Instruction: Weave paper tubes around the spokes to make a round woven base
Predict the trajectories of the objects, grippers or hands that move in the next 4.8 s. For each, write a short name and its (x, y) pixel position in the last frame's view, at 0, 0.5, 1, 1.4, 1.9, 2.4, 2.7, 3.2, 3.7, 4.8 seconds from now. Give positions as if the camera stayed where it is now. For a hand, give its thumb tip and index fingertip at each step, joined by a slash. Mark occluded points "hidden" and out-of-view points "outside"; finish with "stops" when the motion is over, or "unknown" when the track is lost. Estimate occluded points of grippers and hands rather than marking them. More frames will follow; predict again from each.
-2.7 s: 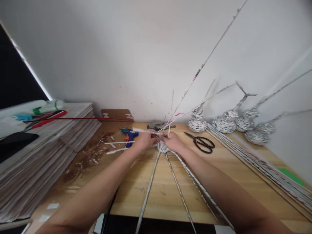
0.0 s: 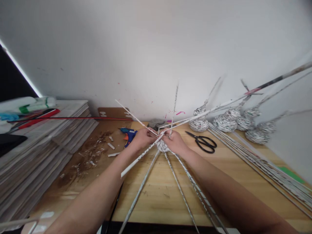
left hand: (163, 142)/(158, 136) (162, 137)/(155, 137) (164, 138)/(156, 137) (164, 139)/(162, 135) (162, 136)/(159, 133) (163, 138)/(159, 136) (164, 138)/(160, 137) (166, 137)/(164, 137) (162, 134)/(161, 132) (158, 132)/(159, 130)
right hand: (161, 136)/(160, 137) (162, 134)/(163, 137) (162, 133)/(162, 136) (164, 130)/(164, 136) (161, 133)/(162, 133) (162, 133)/(162, 133) (164, 131)/(162, 124) (175, 120)/(169, 125) (173, 121)/(173, 124) (162, 134)/(160, 126)

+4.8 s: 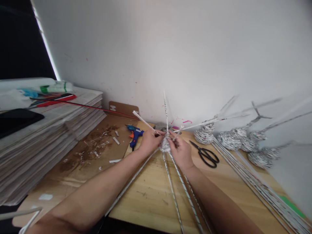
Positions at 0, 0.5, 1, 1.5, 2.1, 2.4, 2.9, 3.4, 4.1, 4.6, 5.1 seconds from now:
woven paper base with spokes: (165, 144) (165, 145) (166, 144) (167, 145) (167, 146) (167, 146) (166, 145) (168, 146) (174, 148) (174, 149) (184, 144)
left hand: (165, 136)/(166, 135) (166, 137)/(164, 133) (167, 135)/(164, 133) (169, 135)/(166, 134) (170, 138)/(167, 136) (169, 138)/(166, 135) (168, 138)/(166, 136) (169, 138)/(168, 135) (172, 141)/(170, 140) (171, 141)/(171, 140) (171, 146)/(170, 140)
right hand: (170, 140)/(168, 131) (169, 139)/(168, 135) (168, 139)/(171, 137) (168, 138)/(168, 140) (168, 139)/(167, 139) (167, 139)/(167, 137) (167, 139)/(168, 137) (171, 135)/(170, 135) (175, 138)/(173, 138) (175, 139)/(173, 138) (186, 134)/(183, 134)

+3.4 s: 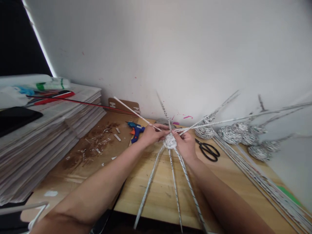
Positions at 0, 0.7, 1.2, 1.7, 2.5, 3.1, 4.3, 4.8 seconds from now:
woven paper base with spokes: (170, 141) (175, 143) (176, 144) (186, 140) (175, 149) (173, 151) (168, 143) (173, 145)
left hand: (170, 134)/(170, 131) (173, 137)/(172, 136) (173, 136)/(172, 136) (173, 141)/(172, 135) (177, 141)/(171, 137) (176, 144)/(168, 139) unknown
right hand: (173, 131)/(172, 131) (176, 134)/(175, 134) (176, 134)/(174, 133) (187, 129)/(185, 129) (175, 138)/(173, 140) (173, 139)/(171, 142) (170, 136)/(170, 135) (176, 134)/(173, 137)

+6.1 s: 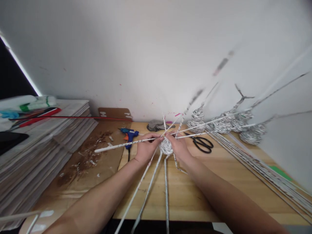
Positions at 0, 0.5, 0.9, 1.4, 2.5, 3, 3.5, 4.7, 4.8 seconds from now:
right hand: (166, 133)/(168, 136) (163, 136)/(162, 138) (162, 136)/(162, 139) (164, 135)/(163, 136) (161, 137)/(160, 135) (162, 136)/(162, 135) (163, 135)/(163, 137) (161, 140)/(160, 142) (161, 139)/(161, 143)

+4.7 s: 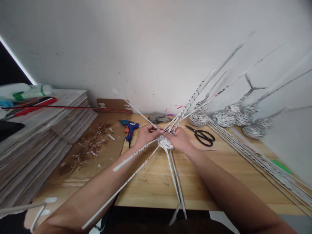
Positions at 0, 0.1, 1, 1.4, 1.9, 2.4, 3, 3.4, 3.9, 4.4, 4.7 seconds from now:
right hand: (162, 132)/(162, 134) (162, 132)/(162, 135) (163, 130)/(162, 132) (163, 131)/(162, 132) (163, 130)/(164, 132) (165, 127)/(164, 126) (168, 124)/(167, 129) (166, 125)/(167, 131) (165, 127)/(167, 122) (166, 128)/(164, 127) (165, 129)/(164, 126)

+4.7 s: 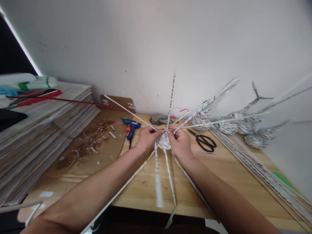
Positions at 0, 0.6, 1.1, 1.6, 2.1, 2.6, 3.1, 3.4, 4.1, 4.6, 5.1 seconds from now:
woven paper base with spokes: (164, 140) (164, 140) (164, 142) (165, 145) (166, 145) (165, 141) (163, 136) (164, 137) (162, 138) (153, 128) (162, 140)
left hand: (167, 131)/(165, 129) (165, 132)/(164, 130) (166, 134)/(166, 132) (166, 137)/(167, 134) (165, 137)/(166, 136) (163, 134)/(163, 133) (162, 129)/(160, 129) (162, 130)/(160, 129) (164, 129)/(162, 129) (154, 120)/(149, 120) (165, 132)/(161, 130)
right hand: (168, 131)/(166, 128) (167, 132)/(165, 127) (170, 132)/(169, 130) (167, 132)/(166, 133) (167, 135)/(162, 133) (171, 131)/(167, 127) (169, 129)/(167, 130) (169, 128)/(169, 127) (165, 132)/(165, 133) (172, 130)/(171, 134) (165, 132)/(166, 128)

